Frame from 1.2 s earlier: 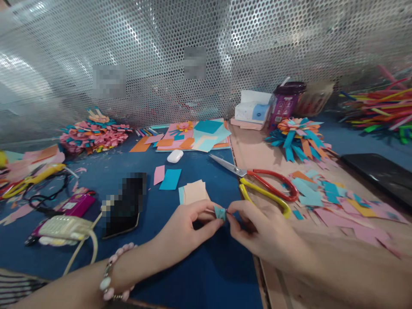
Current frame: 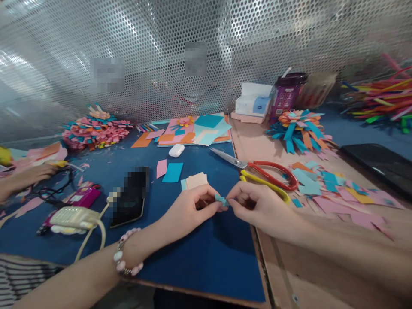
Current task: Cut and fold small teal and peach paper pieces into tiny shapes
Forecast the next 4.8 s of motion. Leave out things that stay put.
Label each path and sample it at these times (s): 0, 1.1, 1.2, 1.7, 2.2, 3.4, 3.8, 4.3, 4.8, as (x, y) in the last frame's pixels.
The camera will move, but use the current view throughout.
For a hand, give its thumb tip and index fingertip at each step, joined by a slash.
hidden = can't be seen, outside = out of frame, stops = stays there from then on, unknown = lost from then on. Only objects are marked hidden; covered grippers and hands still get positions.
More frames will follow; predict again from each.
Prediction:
small folded light teal paper: (221, 200) (219, 197) (219, 198) (220, 197) (220, 199) (220, 199) (226, 202) (221, 195) (225, 210)
left hand: (223, 205)/(223, 205) (224, 206)/(225, 201) (223, 206)/(226, 201) (223, 207)/(226, 200) (223, 207)/(226, 202) (220, 202)/(222, 202) (221, 196)/(230, 221) (220, 196)/(228, 208) (226, 212)/(232, 225)
right hand: (232, 204)/(232, 207) (231, 201)/(225, 199) (230, 201)/(225, 197) (231, 201)/(226, 199) (231, 202)/(226, 200) (233, 204)/(227, 204) (233, 211)/(229, 213) (234, 217)/(220, 209) (224, 201)/(224, 210)

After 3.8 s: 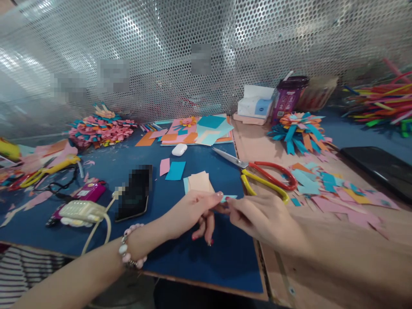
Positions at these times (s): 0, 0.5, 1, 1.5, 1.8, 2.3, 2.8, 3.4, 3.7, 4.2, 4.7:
small folded light teal paper: (227, 198) (223, 192) (226, 206) (226, 210) (226, 212) (221, 204) (227, 204) (226, 209) (226, 209) (227, 209) (226, 203)
left hand: (222, 192)/(231, 217) (222, 193)/(229, 204) (227, 208)/(233, 220) (228, 212)/(235, 225) (224, 210)/(226, 224) (224, 199)/(225, 215) (225, 205)/(236, 215) (226, 208)/(233, 221) (226, 212)/(230, 224) (229, 211)/(227, 224) (228, 206)/(227, 217)
right hand: (234, 207)/(230, 209) (235, 212)/(222, 205) (225, 198)/(226, 206) (231, 206)/(237, 214) (232, 209)/(233, 213) (231, 217)/(222, 200) (230, 191)/(233, 207) (234, 205)/(233, 215) (235, 208)/(237, 217) (234, 207)/(237, 216) (236, 201)/(233, 208)

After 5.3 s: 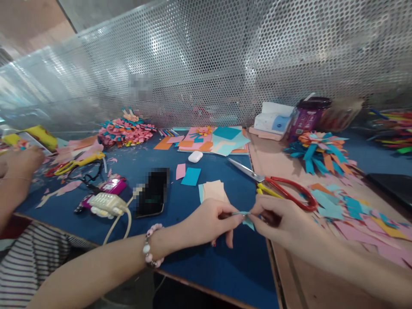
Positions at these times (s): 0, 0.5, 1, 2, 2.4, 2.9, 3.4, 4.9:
small folded light teal paper: (246, 218) (245, 219) (244, 215) (242, 214) (240, 214) (237, 205) (232, 200) (245, 223)
left hand: (245, 217)/(245, 230) (244, 218)/(242, 233) (242, 213)/(238, 230) (242, 208)/(239, 226) (242, 213)/(243, 223) (240, 205)/(238, 223) (238, 203)/(241, 212) (245, 223)/(239, 229)
right hand: (251, 214)/(257, 225) (249, 214)/(251, 224) (250, 213)/(251, 222) (249, 214)/(246, 216) (251, 215)/(247, 220) (247, 217)/(243, 211) (248, 220)/(238, 201) (244, 217)/(258, 230)

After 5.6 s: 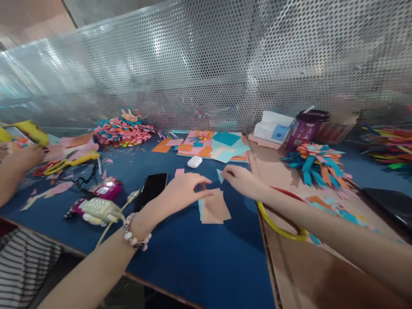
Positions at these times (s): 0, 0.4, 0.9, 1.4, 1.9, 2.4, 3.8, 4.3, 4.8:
small folded light teal paper: (220, 176) (209, 180) stops
peach paper square: (216, 205) (216, 205) (213, 196) (215, 184) (216, 182) (212, 178) (215, 180) stops
left hand: (214, 193)/(213, 184) (218, 216)/(210, 192) (217, 212)/(212, 192) (218, 193)/(217, 185) (215, 181)/(218, 187) (219, 181)/(219, 175) (220, 194)/(227, 176) (217, 186)/(214, 176) (216, 184)/(216, 182)
right hand: (222, 171)/(226, 180) (213, 175)/(220, 181) (223, 190)/(220, 192) (224, 185)/(222, 181) (227, 183)/(223, 178) (228, 198)/(212, 180) (220, 186)/(220, 189) (221, 185)/(222, 187) (222, 183)/(223, 186)

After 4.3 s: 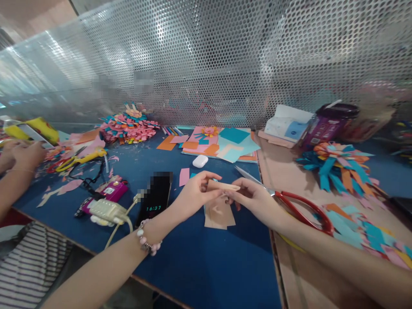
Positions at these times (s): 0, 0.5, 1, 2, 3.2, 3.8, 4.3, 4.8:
left hand: (224, 191)/(221, 179) (223, 190)/(222, 187) (225, 192)/(226, 189) (224, 191)/(228, 189) (224, 189)/(226, 188) (223, 188)/(225, 189) (224, 190)/(225, 186) (224, 190)/(226, 191)
right hand: (228, 191)/(229, 192) (230, 189)/(230, 191) (230, 190)/(229, 191) (231, 189)/(233, 194) (232, 188)/(234, 195) (234, 187)/(233, 196) (239, 184)/(236, 201) (229, 191)/(228, 201)

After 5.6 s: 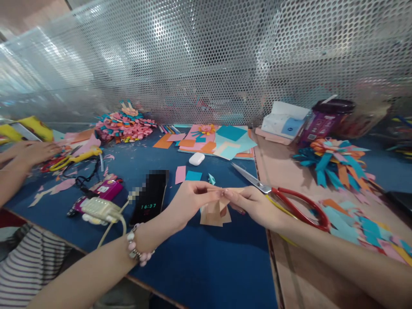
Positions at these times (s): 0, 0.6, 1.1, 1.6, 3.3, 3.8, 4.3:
peach paper square: (220, 196) (227, 197) (225, 196) (219, 191) (220, 192) (216, 188) (211, 182)
left hand: (222, 193)/(225, 194) (223, 195)/(226, 194) (223, 193)/(223, 199) (218, 187)/(219, 189) (222, 199)/(216, 200) (222, 195)/(215, 195) (218, 187)/(212, 187)
right hand: (226, 191)/(221, 214) (220, 202)/(219, 216) stops

